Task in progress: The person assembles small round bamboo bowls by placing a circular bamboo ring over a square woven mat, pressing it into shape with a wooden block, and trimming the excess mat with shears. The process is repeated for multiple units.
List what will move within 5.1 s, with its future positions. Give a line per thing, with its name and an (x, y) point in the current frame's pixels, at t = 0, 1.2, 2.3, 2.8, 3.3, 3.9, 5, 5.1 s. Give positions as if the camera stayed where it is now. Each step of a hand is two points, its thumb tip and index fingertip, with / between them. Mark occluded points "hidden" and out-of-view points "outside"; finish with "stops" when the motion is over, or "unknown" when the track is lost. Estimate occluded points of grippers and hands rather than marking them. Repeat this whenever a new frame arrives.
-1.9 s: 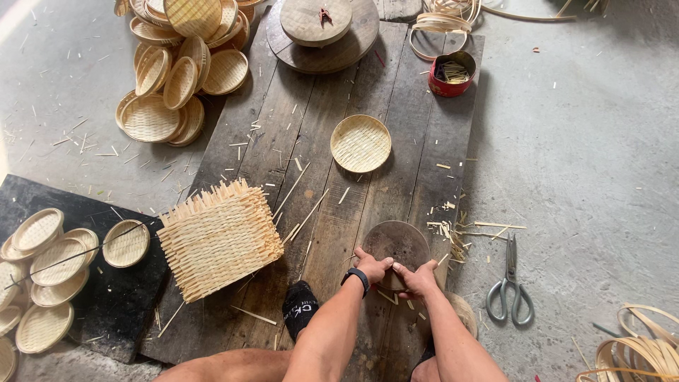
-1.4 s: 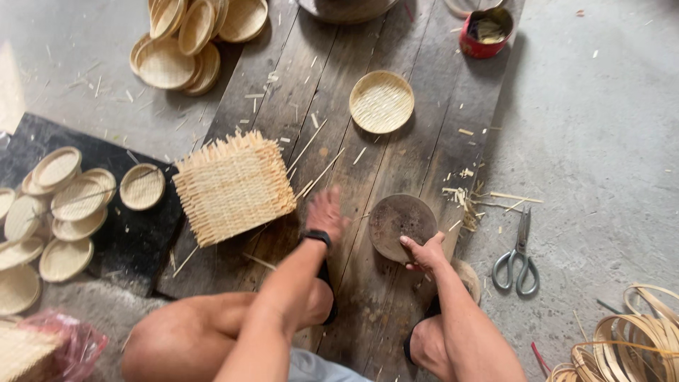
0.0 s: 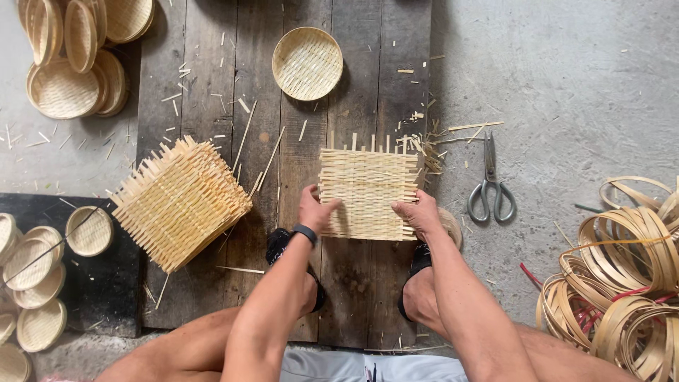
square woven bamboo mat: (367, 193) (350, 192) (352, 193) (354, 189) (371, 202) stops
single bamboo ring: hidden hidden hidden outside outside outside outside (645, 0)
red plastic ribbon: hidden hidden hidden outside outside outside (487, 23) (482, 27)
loose bundle of small bamboo rings: hidden outside (642, 152) (631, 148) stops
left hand: (339, 200)/(315, 185) (327, 201)/(305, 193) (328, 202)/(303, 191) (326, 191)/(287, 180) (550, 187)/(513, 72) outside (529, 73)/(518, 35) (527, 60)/(528, 62)
right hand: (393, 204)/(399, 192) (648, 249)/outside outside/(648, 181) outside outside outside outside/(678, 15) outside

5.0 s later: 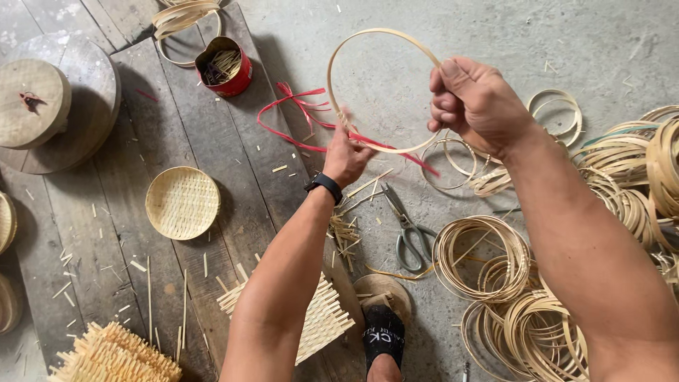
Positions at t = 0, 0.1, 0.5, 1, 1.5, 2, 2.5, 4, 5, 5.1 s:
single bamboo ring: (386, 90) (409, 80) (543, 86) (387, 197) (386, 130) (394, 204) (307, 320) outside (252, 371) (255, 372)
red plastic ribbon: (313, 119) (313, 121) (305, 128) (304, 161) (339, 93) (322, 120) stops
left hand: (374, 143)/(349, 113) (367, 130)/(372, 128) (331, 138)/(291, 129) (281, 186)/(245, 188) (306, 150)/(301, 152) (279, 227)/(278, 217) (224, 302)/(243, 318) (201, 370)/outside (167, 343)/(177, 372) (170, 341)/(175, 372)
right hand: (446, 64)/(437, 88) (473, 59)/(462, 83) (598, 107)/(575, 128) (413, 188)/(410, 208) (395, 115)/(393, 129) (431, 157)/(434, 176) (316, 252)/(321, 271) outside (290, 304)/(293, 328) (288, 304)/(301, 330)

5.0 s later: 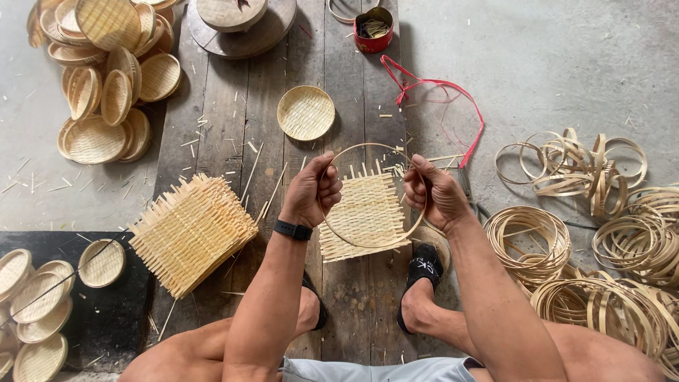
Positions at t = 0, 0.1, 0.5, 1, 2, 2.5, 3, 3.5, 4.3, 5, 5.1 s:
single bamboo ring: (372, 196) (373, 198) (378, 208) (361, 210) (357, 218) (358, 219) stops
left hand: (327, 154)/(327, 173) (327, 155)/(323, 175) (338, 173)/(341, 186) (324, 203)/(322, 204) (324, 218)/(321, 215) (325, 219)/(322, 217) (327, 219)/(324, 217) (357, 188)/(357, 182) (354, 188)/(353, 186) stops
right hand: (419, 159)/(411, 178) (418, 157)/(417, 180) (411, 166)/(413, 186) (393, 197)/(397, 193) (389, 210)/(392, 207) (390, 210)/(393, 207) (391, 215)/(395, 210) (358, 251)/(356, 262) (355, 247)/(359, 255) (368, 219)/(372, 224) (367, 194)/(373, 185)

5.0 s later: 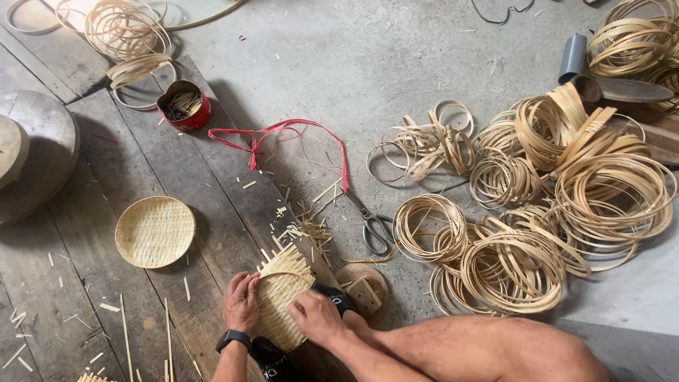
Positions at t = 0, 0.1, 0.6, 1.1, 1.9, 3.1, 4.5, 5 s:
square woven bamboo mat: (282, 299) (282, 305) (281, 313) (279, 314) (282, 315) (278, 304) (286, 275) (289, 271)
single bamboo ring: (284, 308) (284, 311) (281, 313) (278, 314) (282, 315) (278, 304) (287, 278) (289, 276)
metal shears: (371, 223) (371, 223) (371, 223) (371, 223) (371, 223) (371, 223) (378, 227) (360, 252)
left hand: (256, 280)/(257, 275) (257, 280)/(257, 276) (255, 278)/(258, 284) (254, 277)/(257, 282) (240, 309)/(244, 312) (259, 310)/(245, 303) (320, 294)/(290, 261) (319, 283)/(278, 258)
right hand: (289, 307)/(296, 307) (272, 288)/(272, 274) (266, 268)/(274, 269) (263, 268)/(276, 284) (235, 299)/(251, 288) (295, 226)/(300, 218) (385, 249)/(389, 236) (362, 267)/(369, 248)

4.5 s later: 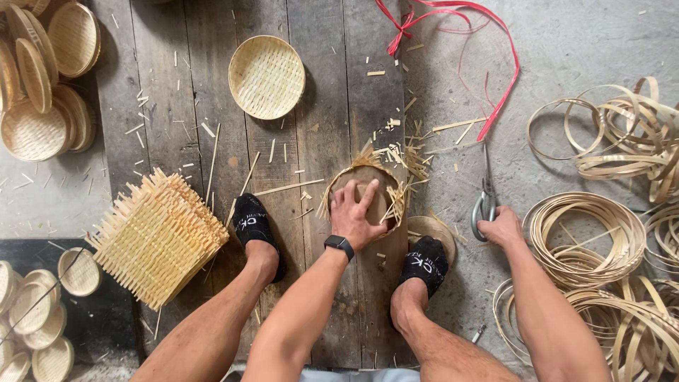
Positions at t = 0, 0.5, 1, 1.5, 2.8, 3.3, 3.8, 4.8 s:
round wooden block: (367, 197) (367, 197) (378, 207) (377, 208) (373, 207) stops
square woven bamboo mat: (364, 194) (369, 193) (381, 206) (377, 207) (371, 203) stops
single bamboo ring: (364, 198) (367, 197) (377, 208) (375, 209) (370, 207) stops
metal shears: (486, 196) (452, 215) (428, 195) (426, 194) (427, 193) stops
right hand: (477, 222)/(490, 212) (444, 232)/(464, 216) (442, 210)/(455, 198) (444, 200)/(452, 195) (445, 199)/(453, 193) stops

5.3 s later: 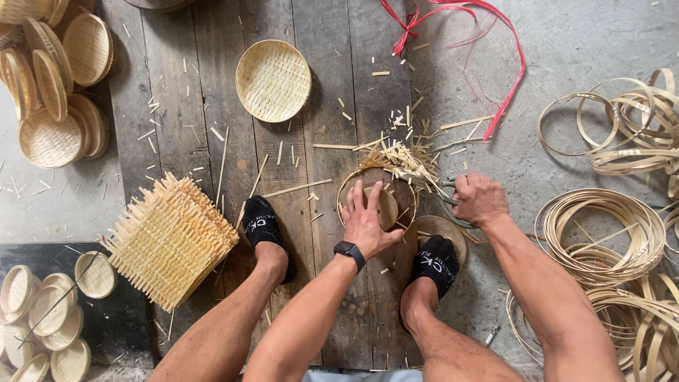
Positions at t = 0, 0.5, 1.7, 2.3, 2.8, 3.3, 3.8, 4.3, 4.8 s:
round wooden block: (381, 205) (383, 207) (383, 211) (381, 213) (383, 213) (381, 212) (382, 209) (381, 212) (396, 203)
metal shears: (442, 189) (446, 192) (480, 181) (497, 170) stops
left hand: (396, 235)/(385, 183) (388, 238)/(396, 193) (385, 239)/(399, 196) (385, 176)/(378, 172) (385, 171)/(380, 170) (349, 203)/(345, 200) (348, 225)/(350, 221) (365, 238)/(367, 234) (376, 213)/(368, 187)
right hand: (455, 194)/(463, 189) (458, 198)/(465, 188) (471, 186)/(495, 188) (410, 198)/(413, 195) (414, 198)/(418, 197) (416, 213)/(418, 215) (418, 223)/(414, 223) (414, 224)/(414, 230) (379, 221)/(410, 185)

